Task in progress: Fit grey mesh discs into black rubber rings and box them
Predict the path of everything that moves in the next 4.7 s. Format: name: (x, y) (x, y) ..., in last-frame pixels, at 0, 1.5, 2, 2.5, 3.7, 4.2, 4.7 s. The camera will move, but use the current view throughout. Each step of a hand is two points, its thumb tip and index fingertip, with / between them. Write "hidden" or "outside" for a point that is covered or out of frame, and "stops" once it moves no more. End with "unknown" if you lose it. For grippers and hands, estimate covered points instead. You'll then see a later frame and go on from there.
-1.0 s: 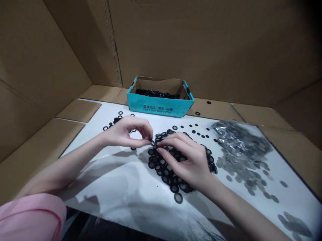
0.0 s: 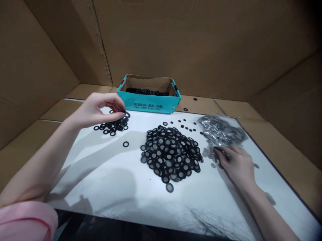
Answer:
black rubber ring: (125, 114) (158, 126) (167, 131) (169, 134) (169, 133) (170, 129) (166, 132)
grey mesh disc: hidden (191, 143) (168, 131) (169, 134) (169, 132) (170, 129) (166, 132)
left hand: (123, 116)/(123, 112) (155, 128)/(156, 126) (164, 134)/(166, 131) (169, 138)/(165, 139) (171, 138)/(165, 138) (173, 133)/(167, 136) (169, 140)/(163, 139)
right hand: (215, 151)/(217, 150) (193, 143)/(199, 149) (169, 131)/(171, 139) (170, 134)/(172, 146) (172, 131)/(173, 143) (171, 132)/(174, 142) (169, 132)/(172, 143)

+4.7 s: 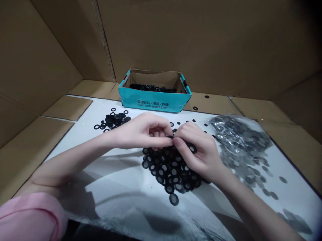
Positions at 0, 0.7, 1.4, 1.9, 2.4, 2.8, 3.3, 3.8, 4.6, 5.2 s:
black rubber ring: (172, 137) (175, 132) (174, 133) (181, 137) (180, 138) (185, 143) (183, 143) (182, 141) (180, 142) (178, 136)
grey mesh disc: (172, 137) (175, 131) (174, 133) (181, 137) (180, 138) (185, 142) (183, 142) (182, 141) (180, 142) (178, 136)
left hand: (175, 147)/(168, 145) (178, 138)/(173, 139) (175, 139)/(171, 142) (183, 146)/(177, 136) (176, 142)/(173, 142) (173, 139)/(169, 147) (177, 145)/(171, 148) (184, 150)/(169, 155) (186, 154)/(169, 152) (180, 145)/(180, 132)
right hand: (175, 137)/(179, 150) (178, 135)/(180, 145) (178, 136)/(179, 145) (183, 133)/(178, 144) (182, 139)/(177, 141) (186, 139)/(180, 140) (184, 141)/(179, 141) (190, 137)/(184, 145) (181, 136)/(179, 150) (183, 132)/(183, 146)

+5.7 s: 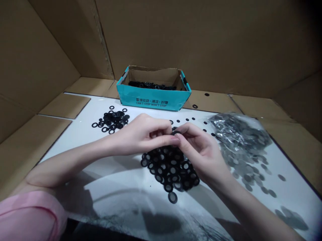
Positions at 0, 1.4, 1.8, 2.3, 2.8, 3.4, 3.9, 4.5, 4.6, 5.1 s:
black rubber ring: hidden hidden hidden (124, 145) (125, 143) (136, 126) (165, 144) (171, 142) stops
grey mesh disc: hidden hidden hidden hidden hidden (240, 150) (172, 145) (172, 142) stops
left hand: (180, 140)/(163, 144) (170, 135)/(160, 141) (169, 134)/(160, 139) (126, 145)/(131, 141) (126, 143)/(128, 143) (138, 132)/(135, 130) (167, 151)/(159, 140) (175, 146)/(168, 144) (174, 144)/(168, 142) (175, 149)/(168, 146)
right hand: (173, 135)/(177, 141) (170, 137)/(172, 138) (170, 136)/(171, 139) (183, 139)/(185, 139) (226, 158)/(227, 154) (236, 152)/(241, 154) (173, 140)/(181, 152) (170, 141)/(175, 152) (172, 141)/(174, 150) (171, 143)/(173, 153)

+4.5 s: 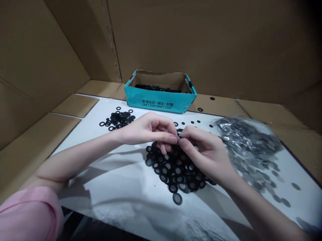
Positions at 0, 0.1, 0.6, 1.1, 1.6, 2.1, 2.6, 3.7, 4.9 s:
right hand: (177, 138)/(182, 150) (179, 139)/(181, 148) (177, 141)/(179, 151) (180, 141)/(182, 152) (178, 139)/(180, 148) (181, 137)/(181, 149) (179, 139)/(183, 152) (177, 139)/(181, 147) (184, 135)/(183, 152)

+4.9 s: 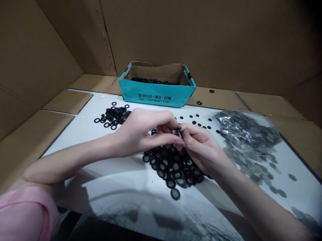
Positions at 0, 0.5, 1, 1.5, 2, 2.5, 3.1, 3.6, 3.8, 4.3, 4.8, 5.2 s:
black rubber ring: (179, 135) (180, 135) (178, 127) (178, 131) (181, 129) (181, 135) (178, 140) stops
grey mesh disc: (179, 135) (180, 135) (178, 127) (178, 131) (181, 129) (181, 135) (178, 140) stops
black rubber ring: hidden hidden hidden hidden hidden hidden hidden hidden (119, 107) (118, 104) (145, 111) (166, 117)
grey mesh disc: hidden hidden hidden hidden hidden hidden hidden hidden hidden (263, 155) (223, 137) (220, 128)
left hand: (182, 142)/(174, 135) (184, 146)/(180, 135) (178, 131)/(164, 142) (178, 130)/(160, 140) (183, 115)/(161, 143) (188, 131)/(186, 138) (122, 112)/(121, 109) (119, 107)/(119, 109) (119, 108)/(120, 109) (119, 103)/(121, 103) (144, 112)/(145, 110) (165, 117)/(165, 116)
right hand: (182, 130)/(181, 148) (182, 129)/(182, 145) (177, 132)/(177, 137) (174, 135)/(177, 135) (181, 135)/(174, 124) (178, 139)/(174, 128) (206, 136)/(200, 134) (248, 167)/(246, 161) (252, 166)/(252, 166) (264, 157)/(269, 162) (223, 140)/(227, 142) (221, 131)/(222, 133)

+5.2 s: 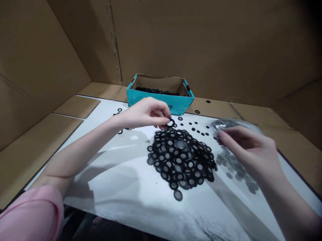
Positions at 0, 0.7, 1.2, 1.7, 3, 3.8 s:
black rubber ring: (171, 123) (168, 124) (179, 133) (175, 126) (175, 131) (174, 132)
grey mesh disc: (217, 134) (243, 151) (190, 139) (176, 126) (176, 131) (174, 132)
left hand: (170, 122)/(169, 122) (167, 123)/(167, 124) (177, 133)/(175, 132) (177, 126)/(176, 124) (176, 135)/(170, 132) (177, 137)/(171, 135)
right hand: (217, 136)/(219, 139) (248, 155)/(255, 162) (194, 137)/(196, 147) (178, 122)/(182, 137) (178, 132)/(180, 143) (178, 134)/(182, 144)

